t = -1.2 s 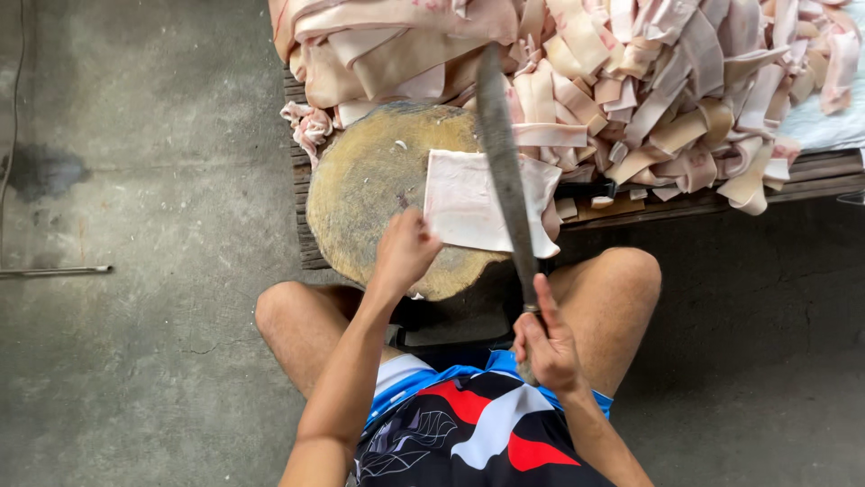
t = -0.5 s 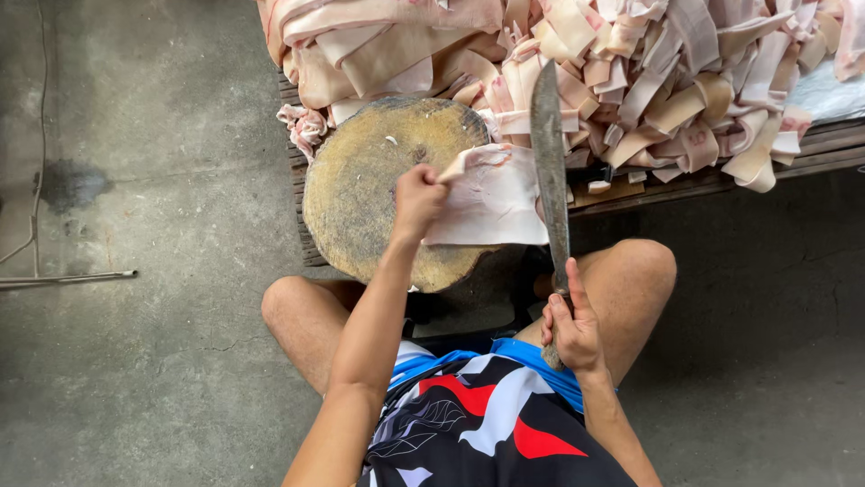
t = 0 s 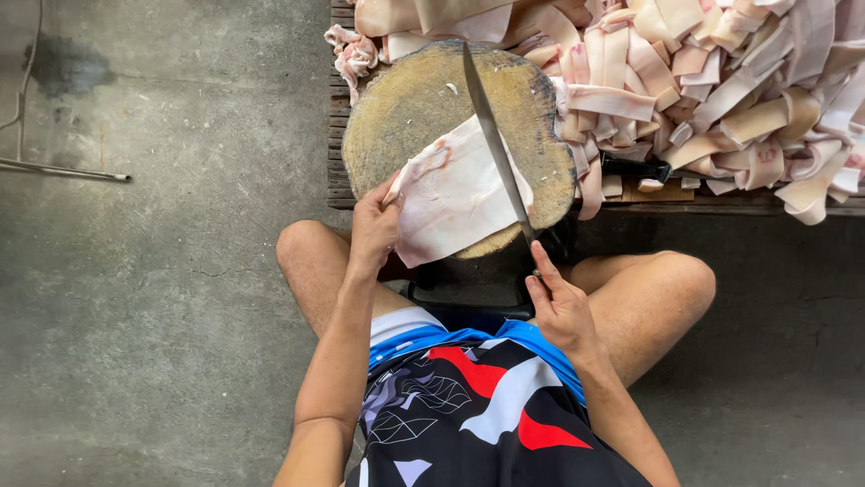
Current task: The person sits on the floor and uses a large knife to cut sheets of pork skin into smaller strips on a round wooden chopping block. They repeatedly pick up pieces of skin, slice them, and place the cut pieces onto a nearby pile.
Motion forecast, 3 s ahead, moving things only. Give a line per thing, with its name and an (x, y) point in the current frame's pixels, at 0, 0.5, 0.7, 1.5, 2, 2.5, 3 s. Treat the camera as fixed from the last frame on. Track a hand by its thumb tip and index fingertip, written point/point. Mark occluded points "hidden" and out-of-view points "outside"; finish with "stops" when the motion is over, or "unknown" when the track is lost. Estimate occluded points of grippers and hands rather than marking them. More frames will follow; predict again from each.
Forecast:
large knife: (500, 160) (513, 117) (725, 138) (474, 157) (500, 147) (534, 135) (485, 161)
right hand: (531, 281)/(538, 243) (544, 279)/(557, 234) (573, 307)/(578, 282) (503, 268)/(509, 229) (529, 288)/(535, 260) (553, 289)/(570, 245) (522, 271)/(529, 235)

